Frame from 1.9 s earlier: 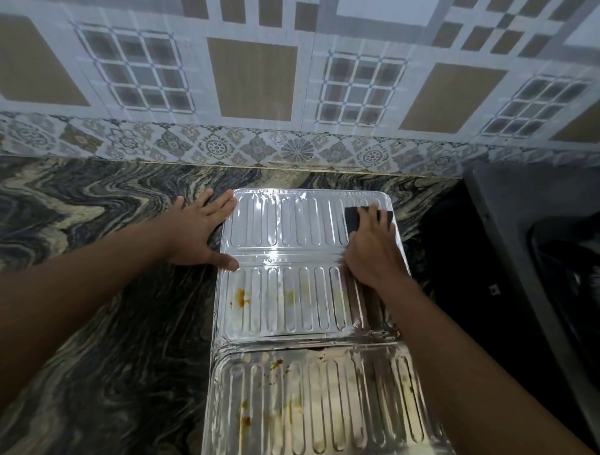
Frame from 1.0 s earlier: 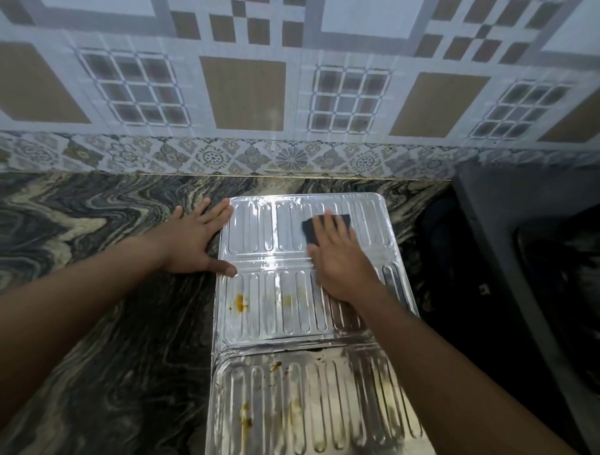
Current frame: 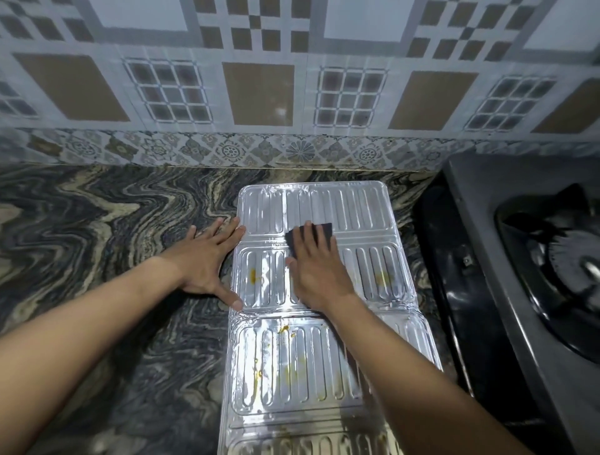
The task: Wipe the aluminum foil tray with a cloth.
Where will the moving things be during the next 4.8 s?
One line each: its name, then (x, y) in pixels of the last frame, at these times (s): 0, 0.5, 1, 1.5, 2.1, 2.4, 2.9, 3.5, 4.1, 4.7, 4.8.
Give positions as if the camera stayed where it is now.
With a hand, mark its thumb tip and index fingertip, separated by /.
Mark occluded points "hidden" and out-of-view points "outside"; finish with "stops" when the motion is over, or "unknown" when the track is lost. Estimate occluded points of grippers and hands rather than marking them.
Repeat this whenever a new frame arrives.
dark cloth: (307, 239) (370, 251) (308, 238) (260, 285) (312, 239) (350, 238) (357, 237) (372, 286) (296, 281) (338, 312) (353, 316)
left hand: (243, 308)/(244, 224) (250, 304)/(242, 232) (241, 329)/(239, 238) (241, 329)/(237, 236) (241, 330)/(236, 237) (250, 328)/(248, 250) (253, 341)/(249, 253) stops
right hand: (291, 255)/(300, 225) (348, 262)/(370, 235) (297, 254)/(302, 227) (266, 306)/(243, 286) (300, 256)/(307, 226) (336, 250)/(345, 225) (370, 251)/(353, 224) (386, 297)/(379, 285) (308, 298)/(302, 276) (317, 340)/(309, 301) (333, 340)/(326, 302)

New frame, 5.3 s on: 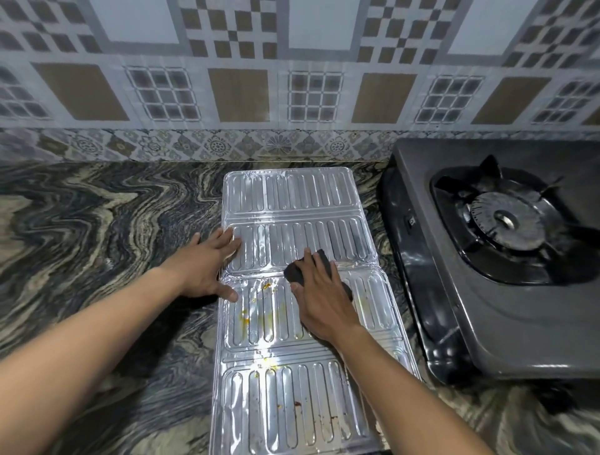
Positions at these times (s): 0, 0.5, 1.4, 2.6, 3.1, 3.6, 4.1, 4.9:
dark cloth: (313, 273) (313, 273) (357, 278) (320, 292) (253, 329) (269, 307) (254, 333) (366, 308)
left hand: (240, 298)/(240, 233) (231, 347)/(233, 260) (235, 349)/(232, 260) (219, 376)/(228, 273) (218, 376)/(226, 274) (219, 377)/(226, 273) (219, 376)/(225, 273) (220, 378)/(232, 274)
right hand: (298, 280)/(300, 255) (299, 280)/(300, 256) (351, 288)/(360, 261) (305, 296)/(312, 270) (239, 350)/(227, 324) (261, 323)/(253, 287) (246, 355)/(225, 325) (354, 318)/(363, 289)

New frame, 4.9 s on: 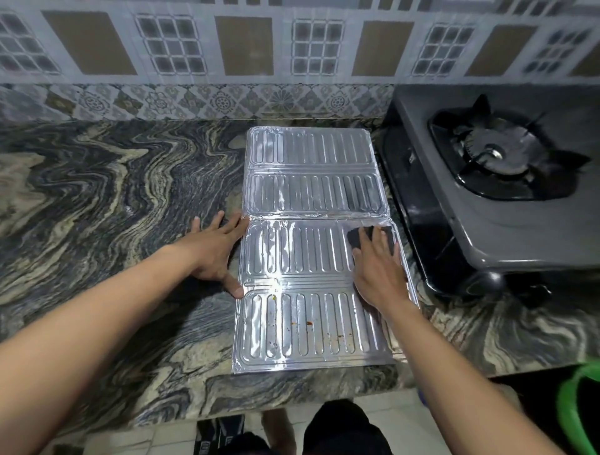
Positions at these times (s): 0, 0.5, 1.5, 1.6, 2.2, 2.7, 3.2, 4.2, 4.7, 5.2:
dark cloth: (370, 241) (370, 238) (340, 303) (328, 302) (279, 297) (339, 292) (291, 328) (388, 295) (314, 310) (308, 314)
left hand: (244, 298)/(247, 214) (254, 341)/(256, 252) (256, 345)/(256, 253) (256, 345)/(255, 251) (244, 357)/(247, 256) (245, 357)/(248, 255) (247, 358)/(248, 255) (249, 358)/(248, 256) (241, 356)/(246, 255) (303, 324)/(294, 295)
right hand: (360, 249)/(368, 225) (360, 248)/(366, 222) (325, 318)/(331, 282) (311, 318)/(316, 283) (262, 317)/(255, 291) (322, 307)/(323, 276) (278, 353)/(263, 328) (378, 307)/(381, 277) (309, 322)/(310, 288) (321, 309)/(309, 278)

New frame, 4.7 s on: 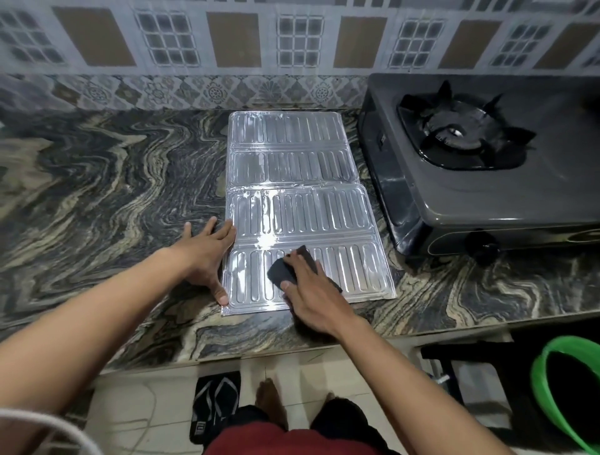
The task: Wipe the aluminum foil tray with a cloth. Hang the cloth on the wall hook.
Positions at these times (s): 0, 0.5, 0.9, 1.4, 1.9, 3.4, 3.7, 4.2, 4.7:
dark cloth: (292, 268) (290, 274) (309, 286) (330, 201) (354, 52) outside outside outside outside
left hand: (227, 308)/(234, 225) (283, 282)/(276, 259) (288, 270)/(288, 249) (316, 195)/(310, 174) outside outside outside outside (258, 43)/(215, 43)
right hand: (288, 278)/(290, 251) (300, 269)/(290, 245) (307, 263)/(306, 258) (343, 171)/(333, 163) outside outside outside outside (283, 29)/outside

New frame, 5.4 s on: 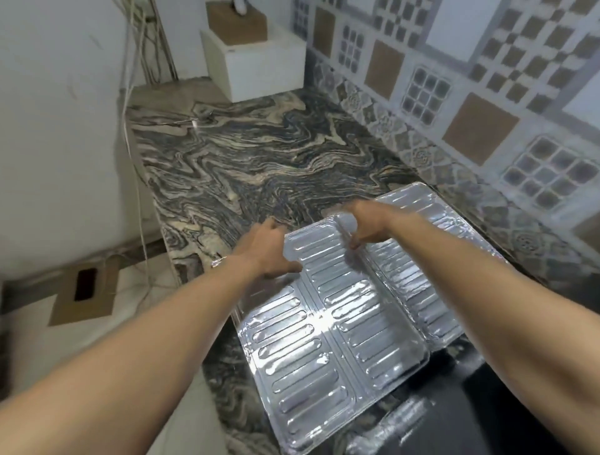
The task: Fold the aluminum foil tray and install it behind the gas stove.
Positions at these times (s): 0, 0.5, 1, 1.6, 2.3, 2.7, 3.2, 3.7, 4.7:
ribbed aluminum foil tray: (384, 283) (376, 283) (381, 226) (409, 205) (412, 207) (425, 194) (521, 214) outside outside
left hand: (307, 270)/(281, 238) (304, 270)/(278, 227) (313, 150)/(309, 118) (362, 89)/(297, 32) (419, 85)/(302, 71) (376, 69)/(331, 70) (453, 127)/(460, 119) (486, 149)/(542, 104) outside
right hand: (347, 246)/(332, 211) (349, 253)/(335, 210) (405, 138)/(414, 133) (470, 112)/(449, 101) (469, 107)/(453, 98) (490, 120)/(465, 75) (563, 129)/(551, 77) outside outside

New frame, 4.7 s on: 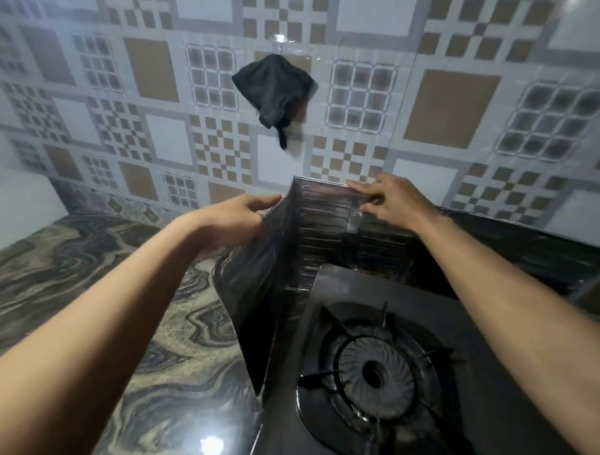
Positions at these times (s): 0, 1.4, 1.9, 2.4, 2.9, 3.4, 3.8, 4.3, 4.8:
ribbed aluminum foil tray: (389, 244) (432, 248) (452, 255) (444, 246) (436, 245) (423, 244) stops
left hand: (265, 237)/(293, 200) (316, 238)/(332, 197) (327, 240)/(344, 206) (323, 233)/(337, 195) (327, 248)/(332, 231) (310, 243)/(315, 233) (326, 256)/(319, 236) (308, 250)/(313, 226) (314, 245)/(321, 198)
right hand: (360, 207)/(348, 179) (390, 214)/(383, 182) (420, 217)/(406, 192) (420, 217)/(402, 195) (349, 202)/(335, 173) (332, 189)/(324, 186) (330, 225)/(325, 186) (315, 236)/(322, 179) (326, 235)/(329, 176)

